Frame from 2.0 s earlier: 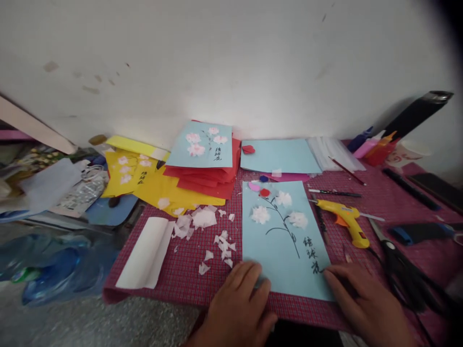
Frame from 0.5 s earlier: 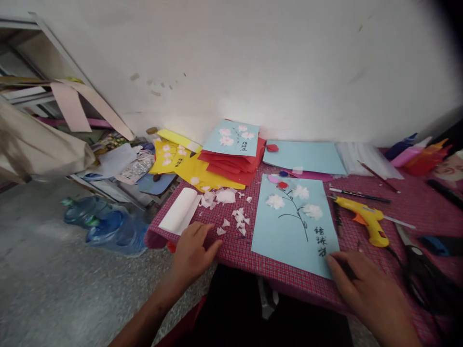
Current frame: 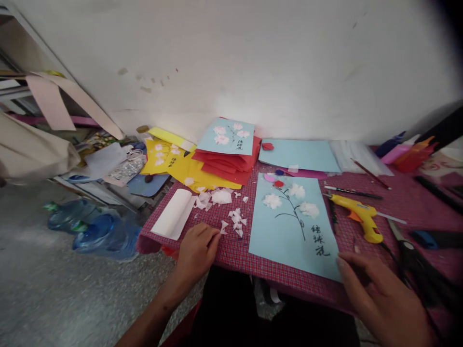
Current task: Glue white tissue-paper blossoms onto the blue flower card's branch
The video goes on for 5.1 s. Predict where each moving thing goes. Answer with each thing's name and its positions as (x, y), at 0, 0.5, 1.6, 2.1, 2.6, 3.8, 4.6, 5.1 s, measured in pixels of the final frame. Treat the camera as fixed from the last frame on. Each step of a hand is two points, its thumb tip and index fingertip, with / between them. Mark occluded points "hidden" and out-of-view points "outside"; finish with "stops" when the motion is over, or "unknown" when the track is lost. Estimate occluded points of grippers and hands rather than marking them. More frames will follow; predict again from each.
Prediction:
white tissue-paper petal: (223, 231) (271, 268) (277, 223) stops
left hand: (219, 235)/(221, 236) (263, 267)/(268, 274) (270, 268)/(272, 259) (270, 268)/(272, 259) (271, 268)/(272, 259) (269, 271)/(274, 267) (234, 226)/(239, 224) (243, 219)/(243, 223)
right hand: (337, 268)/(336, 260) (270, 277)/(267, 263) (280, 222)/(279, 227) (279, 223)/(280, 228) (279, 224)/(277, 227) (287, 236)/(280, 225) (295, 251)/(288, 245) (295, 251)/(288, 246)

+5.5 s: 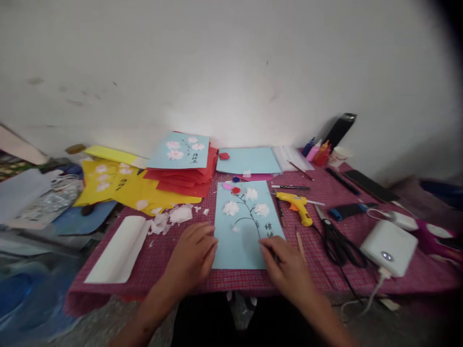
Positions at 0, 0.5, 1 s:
yellow hot glue gun: (297, 203) (297, 201) (300, 191)
white tissue-paper petal: (213, 239) (222, 245) (231, 251)
left hand: (213, 244)/(218, 243) (220, 259)/(232, 251) (249, 291)/(251, 273)
right hand: (270, 245)/(264, 241) (298, 211)/(303, 211) (299, 204)/(302, 206)

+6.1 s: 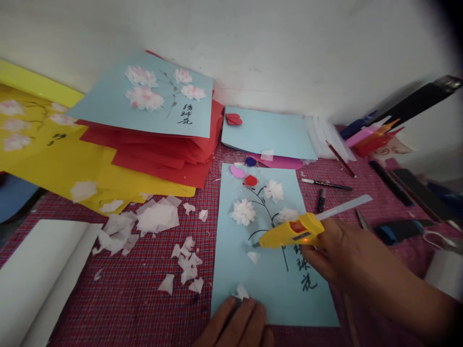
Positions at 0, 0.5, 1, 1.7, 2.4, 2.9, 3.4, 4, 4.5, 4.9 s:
yellow hot glue gun: (298, 230) (304, 263) (336, 238) (350, 211) (349, 216) stops
white tissue-paper petal: (242, 291) (242, 291) (242, 291) (242, 291) (240, 293) outside outside outside (260, 247) (251, 240)
right hand: (311, 239)/(307, 232) (316, 264)/(308, 258) (339, 265)/(342, 263) (371, 232)/(371, 242) (250, 301)/(250, 293) outside outside outside (271, 242)/(269, 252) (260, 235)/(261, 242)

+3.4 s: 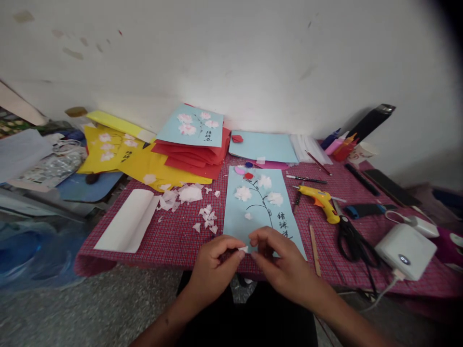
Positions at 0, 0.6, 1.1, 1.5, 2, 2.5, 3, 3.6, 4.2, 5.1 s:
white tissue-paper petal: (244, 250) (245, 249) (252, 206) (247, 206) (241, 229) (249, 243) (255, 210) (247, 210) (245, 211) hidden
left hand: (241, 251)/(247, 250) (241, 252)/(249, 250) (253, 266)/(260, 258) (257, 268)/(260, 259) (242, 236)/(243, 234) (247, 240)/(247, 250) (246, 250)/(253, 246) (254, 258)/(258, 252) (254, 258)/(258, 253) (230, 251)/(235, 250)
right hand: (255, 252)/(250, 244) (253, 251)/(251, 256) (258, 203)/(257, 208) (253, 202)/(254, 207) (240, 226)/(245, 232) (257, 240)/(241, 240) (259, 214)/(255, 218) (252, 207)/(254, 212) (256, 207)/(250, 211) (225, 213)/(223, 219)

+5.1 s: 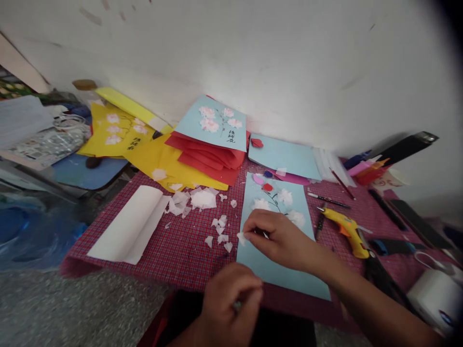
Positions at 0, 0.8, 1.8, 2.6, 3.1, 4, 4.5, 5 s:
white tissue-paper petal: (241, 237) (266, 273) (269, 231) stops
white tissue-paper petal: (228, 247) (228, 247) (228, 247) (228, 247) (228, 245) (248, 260) (252, 267) (253, 274)
left hand: (255, 285)/(262, 286) (264, 276)/(264, 273) (275, 287)/(281, 281) (274, 290)/(281, 284) (276, 319)/(283, 320) (244, 269)/(250, 268) (252, 266)/(246, 266) (256, 273)/(251, 271)
right hand: (249, 233)/(246, 240) (274, 281)/(271, 282) (276, 230)/(276, 235) (282, 232)/(277, 228) (235, 246)/(235, 248) (253, 262)/(252, 270) (269, 275)/(251, 270) (269, 283)/(256, 283)

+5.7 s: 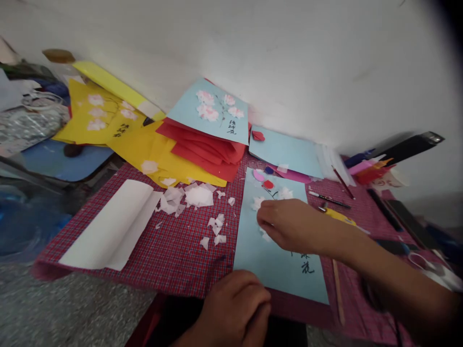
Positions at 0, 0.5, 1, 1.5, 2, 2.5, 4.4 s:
yellow hot glue gun: (343, 219) (343, 219) (343, 219) (343, 219) (343, 219) (343, 219) (401, 253)
left hand: (262, 306)/(272, 304) (264, 305)/(273, 305) (264, 307)/(273, 307) (263, 302)/(273, 305) (257, 237)/(256, 237) (258, 231)/(254, 235) (276, 315)/(276, 286)
right hand: (265, 222)/(268, 228) (260, 230)/(260, 233) (257, 237)/(257, 240) (289, 249)/(278, 243) (276, 281)/(267, 283) (279, 284)/(269, 286) (383, 270)/(382, 263)

